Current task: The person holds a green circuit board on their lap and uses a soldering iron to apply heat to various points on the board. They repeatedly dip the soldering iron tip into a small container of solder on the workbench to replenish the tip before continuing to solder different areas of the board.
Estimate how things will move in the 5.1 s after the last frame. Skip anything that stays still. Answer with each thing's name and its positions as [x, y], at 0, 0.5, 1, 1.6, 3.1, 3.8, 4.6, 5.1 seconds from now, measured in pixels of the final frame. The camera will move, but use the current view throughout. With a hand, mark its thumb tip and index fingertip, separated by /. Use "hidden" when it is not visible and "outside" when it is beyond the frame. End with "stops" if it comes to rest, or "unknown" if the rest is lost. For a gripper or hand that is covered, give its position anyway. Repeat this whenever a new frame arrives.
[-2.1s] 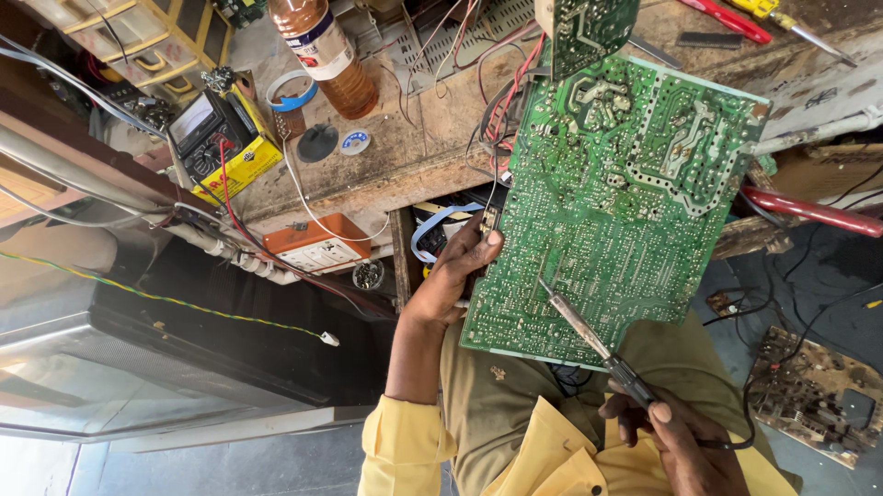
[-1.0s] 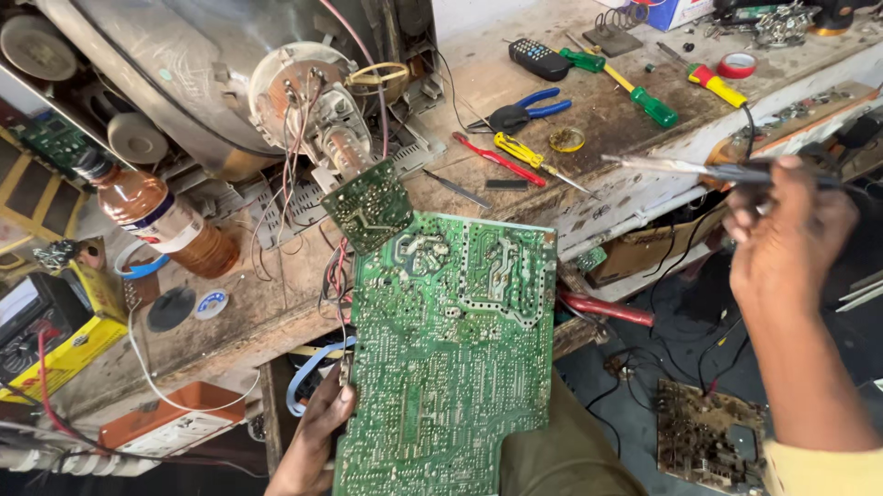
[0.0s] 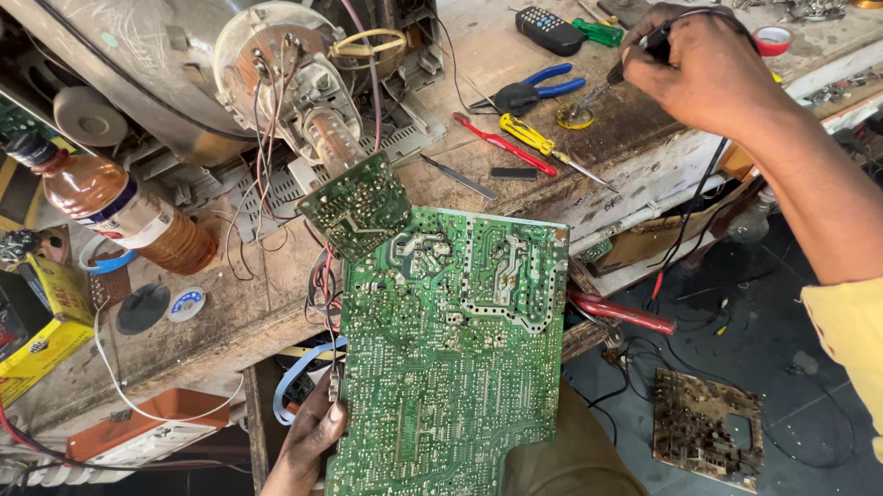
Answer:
soldering iron with black handle: [624, 69] [621, 63] [621, 63] [624, 67] [678, 90] [691, 106] [589, 299] [537, 399]
large green circuit board: [448, 353] [449, 355] [450, 355] [449, 354] [449, 343] [445, 350] [460, 343] [460, 333]
left hand: [337, 403]/[356, 364] [338, 407]/[356, 364] [337, 404]/[353, 365] [339, 404]/[356, 366] [338, 396]/[344, 363] [331, 403]/[350, 365] [344, 406]/[352, 362] [357, 391]/[355, 352]
right hand: [630, 62]/[675, 82] [627, 54]/[665, 68] [627, 52]/[664, 61] [629, 52]/[664, 69] [708, 66]/[703, 92] [728, 78]/[717, 106] [645, 252]/[640, 269] [583, 385]/[572, 394]

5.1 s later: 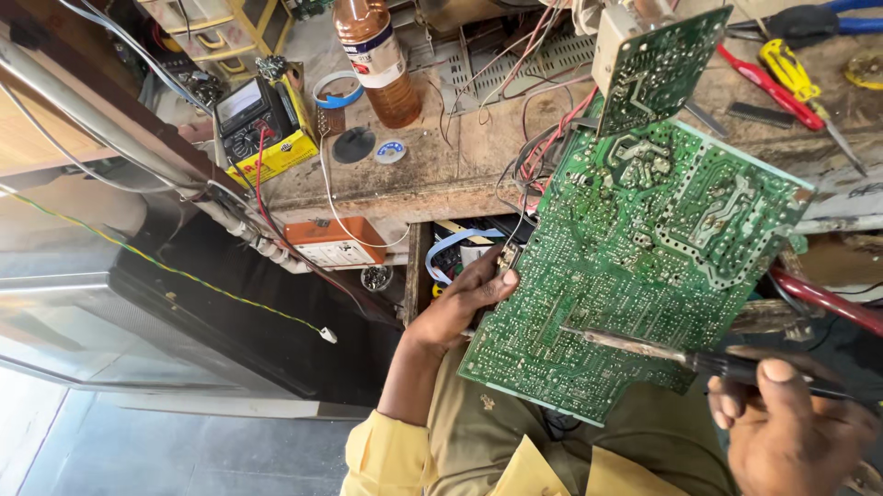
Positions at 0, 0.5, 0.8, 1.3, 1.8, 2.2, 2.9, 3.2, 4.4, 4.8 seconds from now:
soldering iron with black handle: [698, 361] [682, 355] [679, 356] [674, 356] [673, 356] [670, 356] [665, 359] [664, 360] [663, 392] [658, 386]
right hand: [773, 369]/[748, 374] [744, 358]/[720, 368] [741, 359]/[719, 368] [735, 362]/[715, 368] [738, 362]/[717, 371] [729, 365]/[713, 372] [728, 364]/[709, 373] [725, 365]/[706, 373] [720, 413]/[696, 403] [713, 404]/[689, 391]

